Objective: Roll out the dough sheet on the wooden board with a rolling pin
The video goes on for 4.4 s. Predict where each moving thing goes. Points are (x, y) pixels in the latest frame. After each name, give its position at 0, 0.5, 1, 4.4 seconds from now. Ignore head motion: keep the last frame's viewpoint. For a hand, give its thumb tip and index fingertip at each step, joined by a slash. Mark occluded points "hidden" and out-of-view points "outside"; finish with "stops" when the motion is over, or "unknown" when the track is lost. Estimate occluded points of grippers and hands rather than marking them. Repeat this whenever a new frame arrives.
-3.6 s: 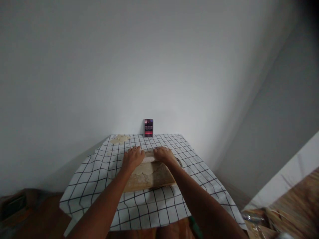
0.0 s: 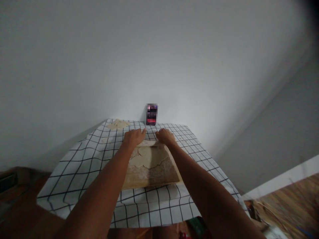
pale wooden rolling pin: (150, 143) (150, 146) (153, 157) (149, 147)

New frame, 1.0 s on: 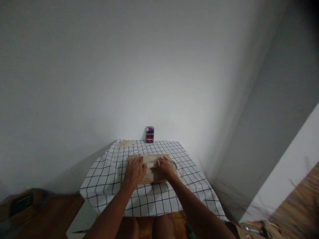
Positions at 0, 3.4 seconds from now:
left hand: (145, 164)/(145, 158) (143, 154)/(144, 153)
right hand: (158, 163)/(156, 164) (157, 154)/(155, 155)

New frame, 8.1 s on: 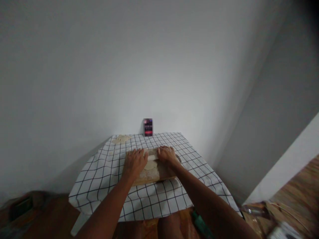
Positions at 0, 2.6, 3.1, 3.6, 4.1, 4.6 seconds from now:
pale wooden rolling pin: (152, 157) (153, 161) (152, 154) (151, 151) (152, 154) (154, 160)

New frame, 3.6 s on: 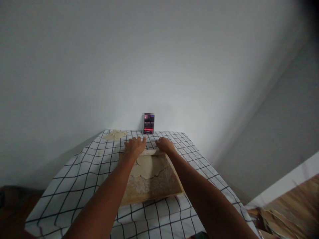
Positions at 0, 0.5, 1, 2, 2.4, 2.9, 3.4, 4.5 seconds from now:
pale wooden rolling pin: (150, 152) (151, 157) (153, 166) (151, 161) (148, 154) (147, 154) (152, 162) (153, 161)
right hand: (157, 141)/(159, 143) (159, 150)/(158, 151) (161, 163)/(160, 163) (159, 151)/(157, 151) (157, 136)/(157, 140) (156, 140)/(156, 142) (162, 154)/(160, 154) (161, 151)/(160, 152)

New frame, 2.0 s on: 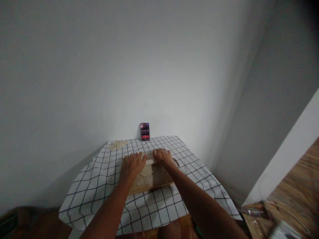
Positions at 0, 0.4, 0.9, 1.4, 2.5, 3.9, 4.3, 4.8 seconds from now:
left hand: (146, 156)/(143, 154) (142, 145)/(140, 148) (142, 148)/(139, 151) unknown
right hand: (155, 153)/(154, 154) (153, 141)/(154, 145) (153, 145)/(153, 147) (158, 155)/(157, 156) (157, 152)/(157, 154) (157, 154)/(157, 156) (159, 161)/(159, 162) (159, 160)/(159, 159)

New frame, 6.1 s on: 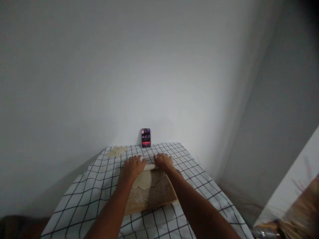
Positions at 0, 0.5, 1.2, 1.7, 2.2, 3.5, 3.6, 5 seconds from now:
pale wooden rolling pin: (149, 167) (151, 174) (151, 177) (152, 171) (149, 164) (151, 174) (151, 177) (149, 165)
right hand: (155, 154)/(157, 157) (159, 169)/(158, 167) (161, 176)/(161, 168) (158, 163)/(158, 164) (154, 151)/(157, 155) (159, 173)/(157, 170) unknown

